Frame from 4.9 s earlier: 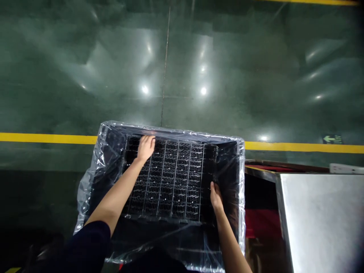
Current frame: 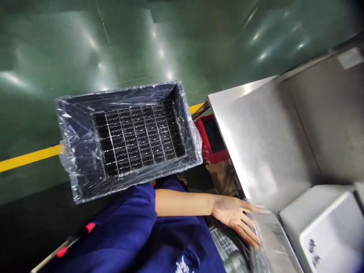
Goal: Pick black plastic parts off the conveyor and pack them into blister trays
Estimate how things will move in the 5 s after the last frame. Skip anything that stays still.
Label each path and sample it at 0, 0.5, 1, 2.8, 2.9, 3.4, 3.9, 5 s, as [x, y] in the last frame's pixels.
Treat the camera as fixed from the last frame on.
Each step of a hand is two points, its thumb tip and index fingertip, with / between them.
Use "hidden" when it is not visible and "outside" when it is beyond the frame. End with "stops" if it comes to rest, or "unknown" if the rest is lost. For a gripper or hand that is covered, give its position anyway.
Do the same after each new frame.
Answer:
clear plastic blister tray: [276, 246] outside [277, 137] [265, 136] stops
left hand: [262, 212]/[261, 227] [258, 194]/[291, 170] [208, 149]/[208, 147] outside outside outside outside outside

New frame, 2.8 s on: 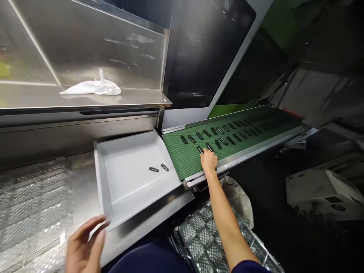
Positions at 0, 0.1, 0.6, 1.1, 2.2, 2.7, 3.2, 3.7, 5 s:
stack of black plastic parts: [200, 150] [200, 149] [142, 177] [80, 220] [68, 242] [105, 213] [106, 209] [87, 228] [97, 221]
black plastic part: [184, 140] [184, 140] [183, 140] [97, 219] hidden hidden hidden hidden hidden
black plastic part: [154, 169] [154, 169] [154, 169] [154, 169] [154, 169] [154, 169] [154, 171] [114, 225] hidden
left hand: [113, 221]/[110, 211] [141, 206]/[142, 195] [144, 173]/[152, 170] [80, 216]/[93, 202] [65, 241]/[85, 230] [105, 212]/[118, 207] [109, 203]/[116, 201] [87, 221]/[101, 218] [100, 218]/[112, 212]
right hand: [199, 151]/[201, 149] [198, 152]/[199, 150] [181, 138]/[182, 138] [94, 225]/[101, 215] [61, 266]/[71, 225] [102, 240]/[99, 197] [145, 170]/[147, 167] [100, 225]/[80, 225] [97, 251]/[101, 202]

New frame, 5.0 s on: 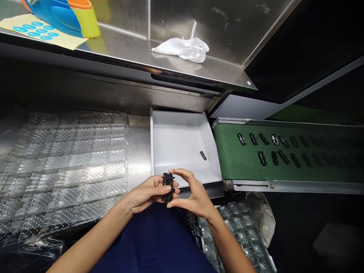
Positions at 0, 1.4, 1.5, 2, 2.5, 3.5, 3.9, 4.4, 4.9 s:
stack of black plastic parts: [168, 187] [162, 187] [162, 189] [166, 180] [169, 187] [171, 183] [172, 174] [169, 169] [159, 176]
black plastic part: [203, 155] [171, 194] [173, 189] [176, 181] [175, 185] hidden hidden hidden hidden
black plastic part: [242, 139] [242, 139] [242, 139] [242, 139] [242, 139] [242, 139] [242, 139] [236, 138] [164, 183]
left hand: [173, 188]/[178, 184] [168, 187]/[172, 182] [168, 189]/[173, 184] [170, 180]/[173, 175] [169, 187]/[175, 182] [174, 183]/[180, 180] [181, 178]/[183, 172] [178, 171]/[179, 164] [168, 175]/[171, 168]
right hand: [166, 211]/[172, 172] [168, 211]/[166, 184] [170, 211]/[173, 180] [175, 199]/[189, 165] [176, 203]/[186, 171] [178, 197]/[179, 170] [197, 160]/[197, 148] [233, 138]/[235, 137] [172, 183]/[165, 171]

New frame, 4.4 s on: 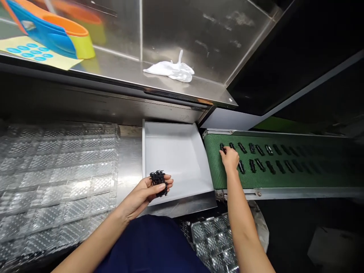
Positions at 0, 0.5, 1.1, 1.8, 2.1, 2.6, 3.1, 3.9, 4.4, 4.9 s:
stack of black plastic parts: [158, 183] [147, 191] [146, 205] [167, 190] [162, 200] [133, 212] [138, 213] [157, 202] [139, 195] [109, 213]
black plastic part: [223, 149] [151, 195] [145, 213] hidden hidden hidden hidden hidden hidden hidden
black plastic part: [241, 167] [241, 167] [241, 167] [240, 167] [181, 217] [137, 214] hidden hidden hidden hidden
black plastic part: [232, 146] [232, 146] [232, 146] [232, 146] [232, 146] [232, 146] [232, 146] [232, 146] [207, 147] [97, 223]
left hand: [166, 185]/[168, 177] [156, 189]/[160, 182] [151, 207]/[158, 197] [175, 191]/[177, 184] [170, 201]/[175, 196] [142, 209]/[149, 200] [146, 212]/[154, 200] [170, 208]/[171, 199] [148, 192]/[151, 183] [117, 210]/[125, 197]
right hand: [220, 148]/[223, 147] [160, 198]/[153, 185] [150, 225]/[152, 186] [237, 165]/[236, 163] [190, 200]/[181, 199] [139, 232]/[141, 190] [143, 235]/[147, 188] [195, 162]/[193, 162] [207, 149]/[205, 148] [120, 231]/[118, 209]

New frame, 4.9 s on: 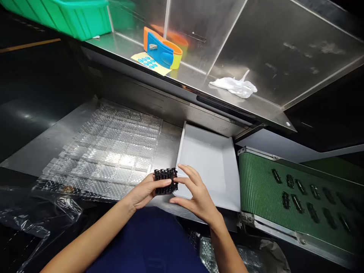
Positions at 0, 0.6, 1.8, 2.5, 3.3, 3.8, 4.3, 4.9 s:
stack of black plastic parts: [165, 181] [142, 189] [108, 195] [116, 213] [124, 196] [128, 196] [133, 191] [133, 191]
left hand: [172, 182]/[174, 175] [146, 187]/[153, 183] [111, 197]/[125, 188] [114, 221]/[125, 189] [119, 203]/[127, 187] [123, 203]/[131, 189] [132, 191]/[137, 177] [239, 196]/[242, 192]
right hand: [172, 198]/[173, 181] [145, 207]/[150, 174] [105, 219]/[118, 180] [116, 208]/[113, 203] [119, 213]/[127, 190] [120, 211]/[130, 190] [257, 193]/[262, 188] [245, 187]/[246, 184]

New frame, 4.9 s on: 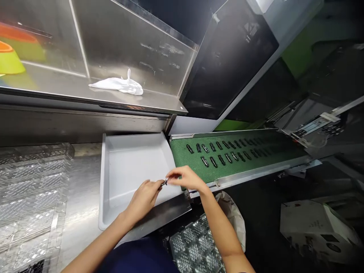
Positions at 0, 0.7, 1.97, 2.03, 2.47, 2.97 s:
small stack of black plastic parts: [163, 184] [69, 210] [109, 222] [118, 215] [136, 212] [39, 270]
left hand: [162, 190]/[166, 184] [58, 210]/[81, 199] [113, 219]/[122, 213] [123, 214]/[130, 206] [140, 210]/[143, 203] outside/[64, 241]
right hand: [171, 176]/[173, 172] [84, 214]/[84, 204] [154, 182]/[153, 171] [175, 160]/[174, 157] [189, 150]/[189, 149] unknown

